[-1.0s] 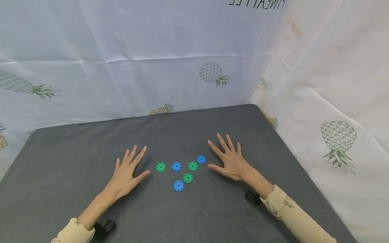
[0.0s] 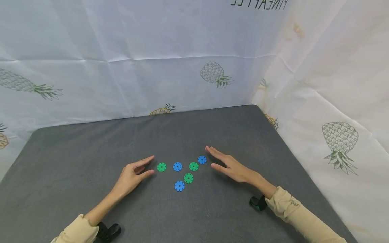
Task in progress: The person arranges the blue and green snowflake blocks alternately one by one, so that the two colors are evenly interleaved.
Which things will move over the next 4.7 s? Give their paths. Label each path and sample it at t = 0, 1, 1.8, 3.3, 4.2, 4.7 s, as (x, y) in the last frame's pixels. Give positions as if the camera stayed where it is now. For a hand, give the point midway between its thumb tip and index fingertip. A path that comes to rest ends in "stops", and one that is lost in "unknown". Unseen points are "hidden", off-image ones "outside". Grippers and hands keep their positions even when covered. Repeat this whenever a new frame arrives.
left hand: (152, 167) (155, 167) (159, 167) stops
right hand: (210, 157) (206, 159) (203, 160) stops

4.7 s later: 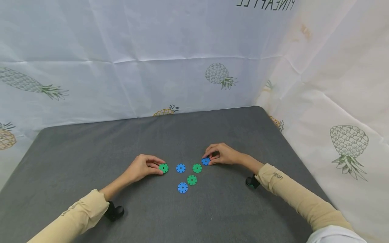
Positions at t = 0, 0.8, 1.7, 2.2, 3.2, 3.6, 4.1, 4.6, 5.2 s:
green snowflake block: (163, 168) (163, 160) (157, 145) (155, 142) (153, 137) stops
left hand: (162, 170) (160, 162) (154, 148) (153, 144) (151, 138) stops

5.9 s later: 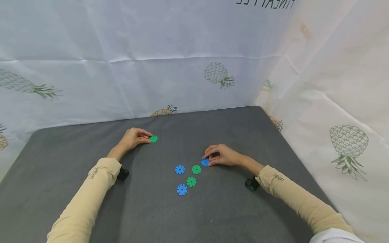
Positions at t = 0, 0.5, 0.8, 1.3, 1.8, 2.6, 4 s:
blue snowflake block: (205, 163) (205, 162) (206, 162) (206, 160) (207, 160) (206, 153) (192, 140)
right hand: (205, 164) (205, 165) (206, 165) (206, 162) (207, 162) (207, 154) (193, 140)

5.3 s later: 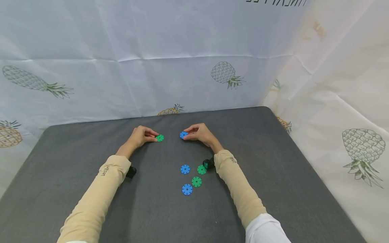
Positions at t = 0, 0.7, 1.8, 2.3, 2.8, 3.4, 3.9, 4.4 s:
blue snowflake block: (184, 135) (173, 135) (169, 137) stops
right hand: (183, 136) (172, 136) (167, 136) stops

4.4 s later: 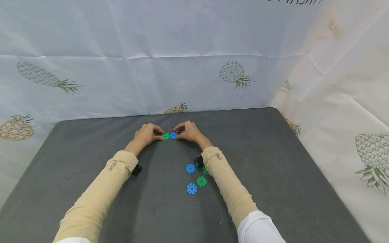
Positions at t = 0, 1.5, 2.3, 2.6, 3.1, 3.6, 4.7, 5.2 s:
green snowflake block: (206, 170) (206, 170) (206, 170) (206, 170) (206, 170) (206, 170) (209, 169) (211, 158)
right hand: (173, 135) (214, 158) (212, 166) (211, 166) (210, 168) (209, 170) (209, 171) (212, 159)

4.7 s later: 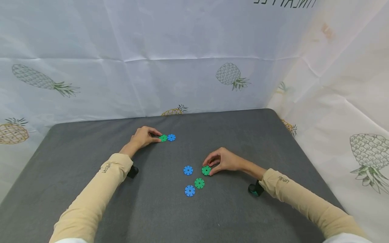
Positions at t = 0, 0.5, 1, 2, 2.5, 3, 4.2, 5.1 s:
green snowflake block: (207, 171) (209, 160) (209, 149) (200, 133) (193, 130) (187, 132) (180, 136) (180, 137)
right hand: (207, 172) (210, 160) (210, 148) (201, 132) (194, 130) (188, 131) (179, 135) (180, 136)

